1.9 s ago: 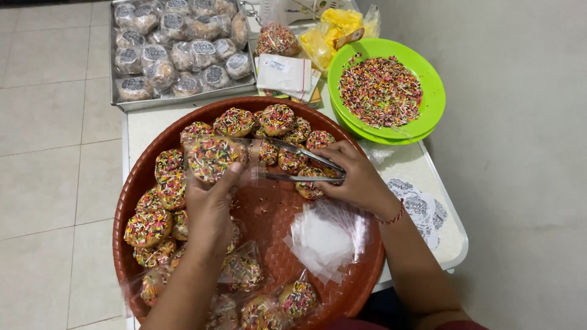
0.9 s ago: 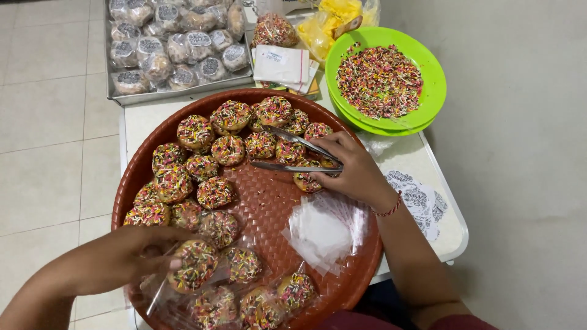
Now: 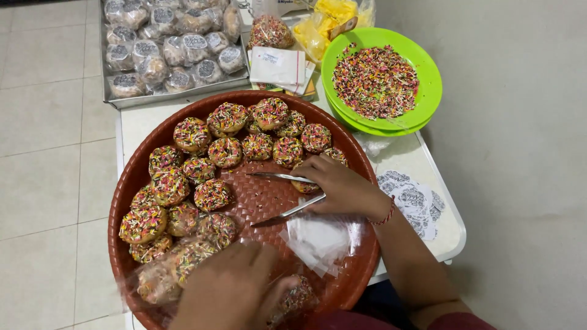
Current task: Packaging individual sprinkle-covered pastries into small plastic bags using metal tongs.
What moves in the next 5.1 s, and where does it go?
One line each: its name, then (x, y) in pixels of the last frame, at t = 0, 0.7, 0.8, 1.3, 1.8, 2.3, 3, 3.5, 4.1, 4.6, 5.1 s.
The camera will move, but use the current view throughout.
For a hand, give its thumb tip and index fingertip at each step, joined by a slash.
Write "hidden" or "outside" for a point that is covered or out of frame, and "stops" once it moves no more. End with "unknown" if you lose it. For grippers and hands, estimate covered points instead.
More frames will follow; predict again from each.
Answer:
small clear plastic bag: hidden hidden hidden (324, 231) (307, 202) (294, 189) (262, 171) (252, 167) (277, 184) (283, 190) (288, 194)
spare clear plastic bag: hidden hidden hidden hidden (313, 206) (316, 194) (312, 182) (318, 234) (321, 236) hidden hidden
left hand: (297, 278)/(268, 267) (315, 265)/(324, 248) (316, 259)/(322, 248) (314, 225)/(309, 226) (292, 201)/(284, 196) (286, 190)/(291, 187) (241, 176)/(236, 185) (222, 185)/(233, 184) (256, 184)/(259, 179) (287, 197)/(276, 173) (277, 188)/(278, 179)
right hand: (307, 210)/(291, 175) (309, 219)/(291, 179) (301, 214)/(290, 178) (308, 172)/(305, 163) (316, 210)/(301, 184) (320, 167)/(316, 161) (324, 168)/(329, 159) (327, 223)/(328, 225) (301, 175)/(307, 147) (291, 182)/(289, 175) (294, 171)/(290, 171)

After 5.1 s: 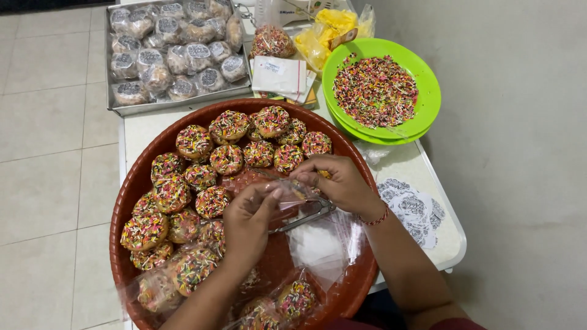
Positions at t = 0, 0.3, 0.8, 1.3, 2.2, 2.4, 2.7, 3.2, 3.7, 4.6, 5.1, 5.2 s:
small clear plastic bag: (290, 197) (290, 193) (279, 191) (282, 188) (296, 196) (292, 198) (291, 194) (288, 195) (265, 176) (284, 187) (276, 184) (276, 184)
left hand: (279, 192)/(280, 183) (278, 192)/(281, 180) (268, 189)/(272, 179) (279, 193)/(278, 175) (301, 209)/(292, 176) (300, 210)/(279, 173) (302, 210)/(272, 171) (301, 209)/(269, 169) (277, 191)/(224, 166) (271, 187)/(249, 157) (255, 181)/(241, 160) (253, 181)/(246, 164)
right hand: (296, 175)/(292, 175) (299, 168)/(293, 168) (295, 180)/(286, 180) (293, 190)/(283, 172) (305, 205)/(286, 199) (314, 215)/(287, 202) (316, 218)/(286, 201) (312, 213)/(286, 204) (296, 199)/(279, 161) (286, 240)/(255, 193) (288, 236)/(260, 195) (289, 234)/(261, 194)

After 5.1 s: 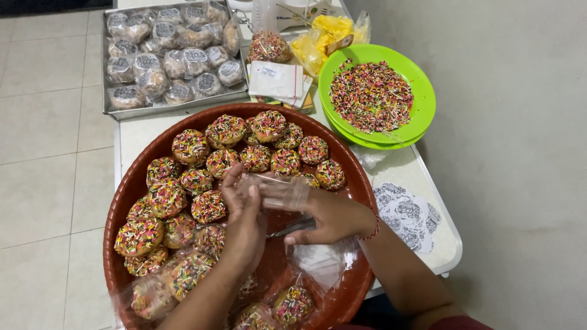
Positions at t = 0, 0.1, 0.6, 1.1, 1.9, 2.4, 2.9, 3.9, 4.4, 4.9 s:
metal tongs: (295, 220) (295, 220) (295, 220) (295, 220) (289, 214) (291, 209) (299, 155) (296, 146) stops
small clear plastic bag: (274, 191) (274, 191) (261, 189) (245, 183) (236, 187) (235, 186) (225, 189) (225, 189) (226, 189) (217, 187)
left hand: (253, 188)/(239, 166) (251, 188)/(244, 171) (225, 186)/(236, 172) (212, 185)/(229, 170) (199, 190)/(216, 171) (196, 188)/(215, 170) (186, 190)/(207, 171) (189, 189)/(211, 174) (190, 189)/(212, 174) (181, 190)/(202, 173)
right hand: (287, 244)/(258, 202) (287, 242)/(259, 201) (287, 232)/(268, 206) (335, 162)/(332, 159) (292, 240)/(272, 173) (290, 229)/(269, 171) (299, 177)/(312, 130) (302, 167)/(317, 136) (301, 166)/(312, 137) (306, 171)/(317, 140)

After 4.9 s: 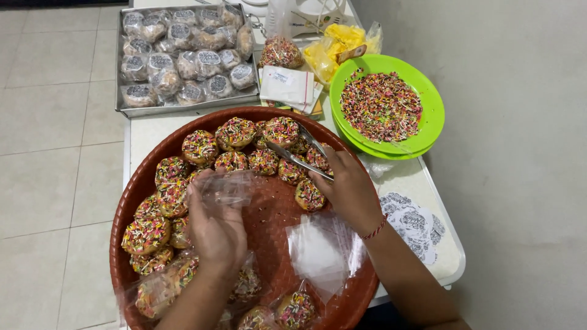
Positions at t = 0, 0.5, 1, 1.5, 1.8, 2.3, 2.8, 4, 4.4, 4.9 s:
metal tongs: (307, 153) (308, 164) (320, 199) (315, 189) (313, 185) (310, 186) (308, 191) (303, 181) stops
sprinkle-covered pastry: (281, 132) (269, 146) (272, 201) (268, 187) (265, 181) (260, 184) (256, 194) (253, 177) stops
small clear plastic bag: (226, 188) (217, 181) (220, 186) (230, 185) (239, 185) (240, 184) (239, 188) (238, 173) stops
left hand: (190, 189)/(211, 173) (178, 190)/(194, 176) (180, 188)/(191, 174) (192, 187)/(199, 172) (208, 188)/(205, 170) (215, 189)/(209, 167) (214, 182)/(197, 161) (229, 176)/(203, 171) (243, 175)/(203, 169) (247, 178)/(204, 173)
right hand: (313, 176)/(325, 146) (319, 187)/(319, 158) (338, 210)/(322, 182) (331, 203)/(318, 178) (328, 200)/(318, 174) (326, 202)/(318, 172) (321, 209)/(312, 174) (315, 202)/(309, 164) stops

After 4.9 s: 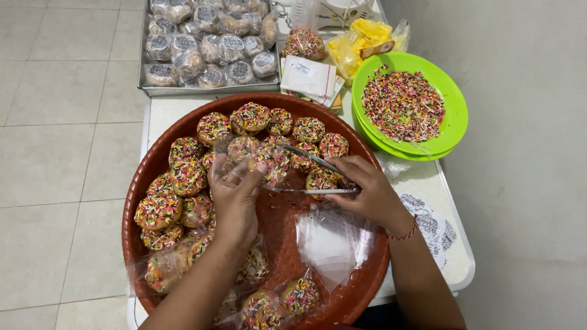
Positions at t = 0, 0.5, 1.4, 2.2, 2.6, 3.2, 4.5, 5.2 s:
metal tongs: (314, 175) (326, 175) (326, 176) (324, 178) (329, 175) (329, 176) (328, 169) (325, 169)
sprinkle-covered pastry: (270, 165) (268, 162) (271, 165) (272, 164) (276, 161) (275, 164) (274, 152) (271, 154)
small clear plastic bag: (252, 160) (247, 159) (254, 160) (259, 159) (261, 158) (259, 159) (260, 147) (257, 150)
left hand: (265, 165)/(221, 157) (256, 161)/(217, 154) (259, 163)/(228, 154) (267, 167)/(237, 151) (227, 153)/(244, 143) (248, 160)/(238, 144) (263, 159)/(247, 151) (275, 166)/(262, 162)
right hand: (328, 197)/(325, 156) (344, 186)/(335, 167) (345, 187)/(336, 172) (343, 187)/(334, 171) (346, 185)/(337, 167) (347, 186)/(338, 169) (344, 181)/(338, 165) (339, 180)/(333, 165)

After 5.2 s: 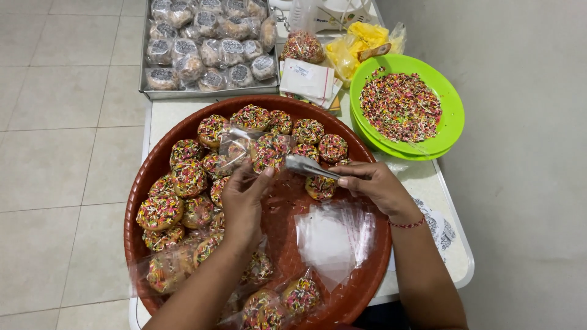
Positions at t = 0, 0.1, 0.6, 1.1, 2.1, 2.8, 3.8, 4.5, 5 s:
metal tongs: (323, 171) (323, 170) (315, 183) (322, 181) (320, 184) (322, 178) (325, 183) (322, 184) (331, 175)
sprinkle-covered pastry: (270, 156) (270, 156) (259, 171) (260, 173) (260, 175) (264, 175) (267, 168) (269, 171) (255, 165)
small clear plastic bag: (256, 152) (256, 152) (248, 167) (248, 167) (252, 171) (259, 172) (259, 162) (263, 166) (251, 163)
left hand: (274, 167)/(261, 164) (276, 168)/(261, 165) (264, 166)/(246, 148) (256, 163)/(244, 150) (267, 168)/(250, 167) (258, 176)/(250, 170) (262, 172)/(252, 168) (267, 175)/(257, 175) (253, 161)/(259, 163)
right hand: (337, 181)/(331, 166) (338, 184)/(332, 168) (333, 191)/(324, 178) (341, 189)/(332, 173) (340, 193)/(332, 179) (343, 188)/(335, 175) (342, 189)/(334, 175) (338, 191)/(330, 176) (347, 184)/(341, 168)

